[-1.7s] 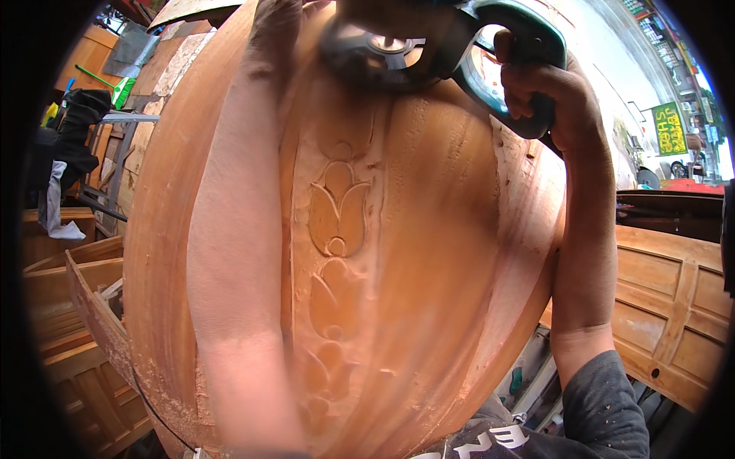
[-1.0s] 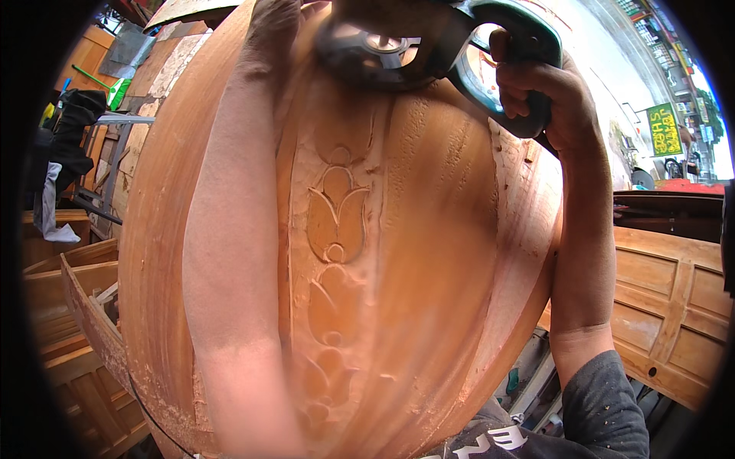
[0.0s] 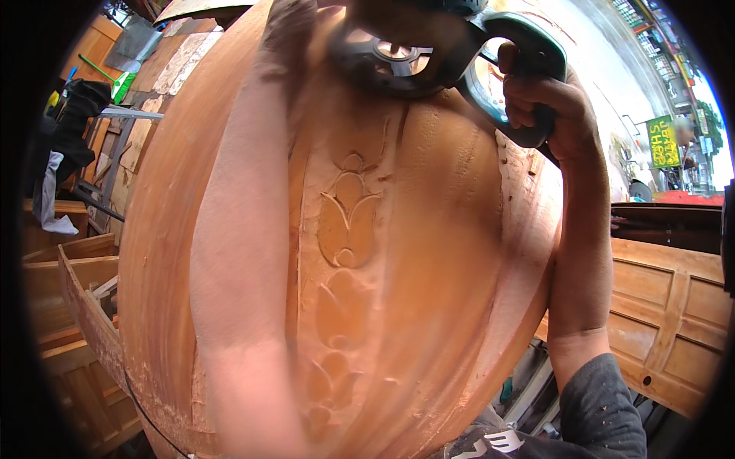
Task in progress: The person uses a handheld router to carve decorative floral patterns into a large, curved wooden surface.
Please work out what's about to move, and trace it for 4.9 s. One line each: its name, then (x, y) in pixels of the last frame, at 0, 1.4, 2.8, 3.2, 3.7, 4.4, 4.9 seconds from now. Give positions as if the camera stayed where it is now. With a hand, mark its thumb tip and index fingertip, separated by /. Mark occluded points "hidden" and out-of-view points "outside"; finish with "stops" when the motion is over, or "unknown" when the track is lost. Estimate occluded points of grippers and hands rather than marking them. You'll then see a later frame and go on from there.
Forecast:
black and teal handheld router: (436, 52) (471, 116) (443, 311) (429, 310) (435, 299) (435, 299) (437, 279)
left hand: outside outside (193, 199)/(252, 168) (198, 204)/(257, 197) (197, 190)/(241, 145) (213, 177)/(240, 112) (204, 171)/(232, 104)
right hand: (516, 81)/(502, 73) (569, 141)/(547, 109) (532, 312)/(513, 281) (526, 314)/(506, 280) (522, 319)/(506, 289) (523, 343)/(512, 309) (525, 318)/(530, 311)

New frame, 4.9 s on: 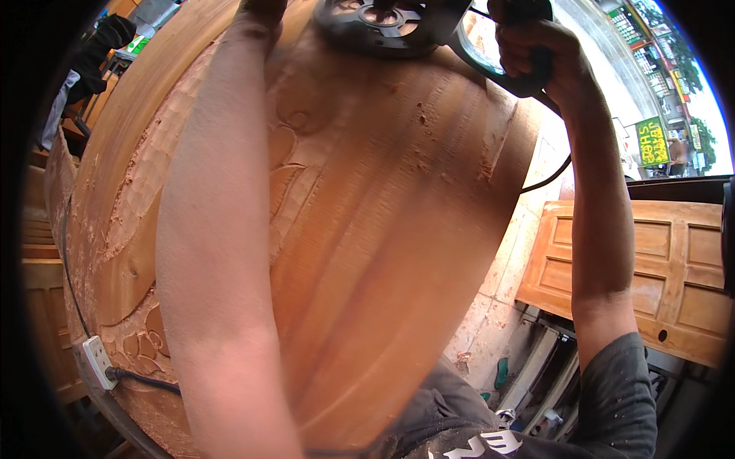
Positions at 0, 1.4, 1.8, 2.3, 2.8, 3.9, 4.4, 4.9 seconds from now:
black and teal handheld router: (427, 28) (429, 35) (420, 36) (422, 39) (424, 44) stops
right hand: (510, 33)/(514, 37) (511, 56)/(490, 44) (509, 61)/(488, 45) (515, 67)/(492, 49) (517, 71)/(494, 51) (517, 80)/(492, 56) (516, 80)/(493, 59) (516, 87)/(494, 63)

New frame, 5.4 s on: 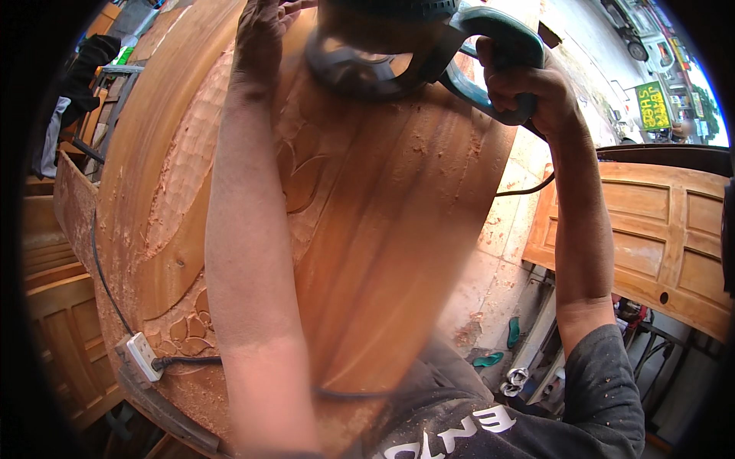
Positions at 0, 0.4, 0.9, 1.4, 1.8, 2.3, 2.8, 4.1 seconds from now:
black and teal handheld router: (413, 49) (411, 51) (406, 58) (412, 63) (412, 66) (408, 68) (409, 72) (404, 77)
right hand: (496, 78)/(476, 58) (496, 82)/(476, 61) (497, 86)/(476, 61) (501, 88)/(480, 63) (500, 93)/(478, 66) (501, 100)/(476, 74) (497, 103)/(476, 75) (499, 109)/(477, 83)

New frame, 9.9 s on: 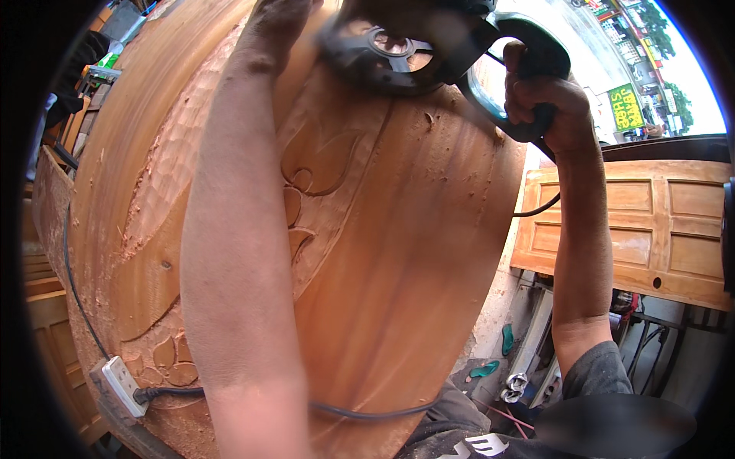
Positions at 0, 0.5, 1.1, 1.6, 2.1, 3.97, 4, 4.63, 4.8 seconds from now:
black and teal handheld router: (434, 50) (442, 53) (443, 56) (438, 49) (442, 54) (443, 43) (442, 42) (450, 41) (440, 37)
right hand: (528, 88)/(505, 67) (532, 89)/(509, 70) (531, 90)/(506, 71) (525, 87)/(503, 67) (528, 87)/(505, 67) (525, 72)/(507, 55) stops

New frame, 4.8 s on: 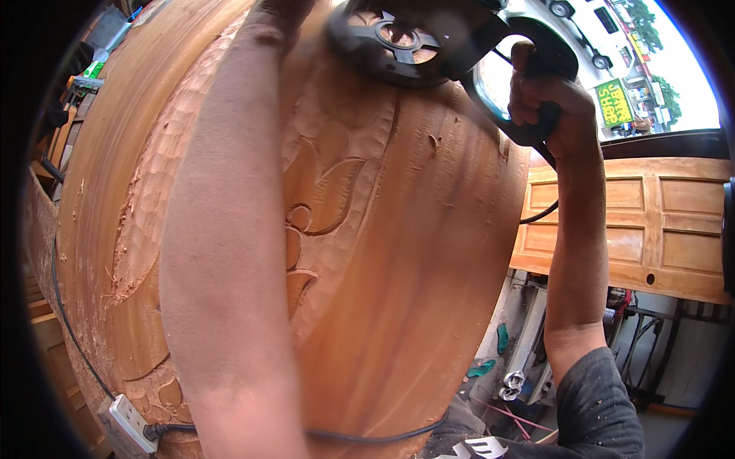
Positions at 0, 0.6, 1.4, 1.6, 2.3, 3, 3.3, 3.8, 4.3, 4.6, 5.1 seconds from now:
black and teal handheld router: (446, 48) (451, 47) (447, 45) (450, 46) (445, 41) (447, 41) (450, 55) (450, 58) (450, 66) (454, 68) (457, 77)
right hand: (532, 83)/(514, 65) (531, 81)/(513, 61) (525, 74)/(508, 55) (528, 75)/(507, 56) (523, 68)/(504, 51) (530, 77)/(506, 57) (528, 81)/(506, 60) (530, 92)/(509, 70) (532, 104)/(511, 85) (536, 113)/(516, 91) (540, 123)/(522, 103)

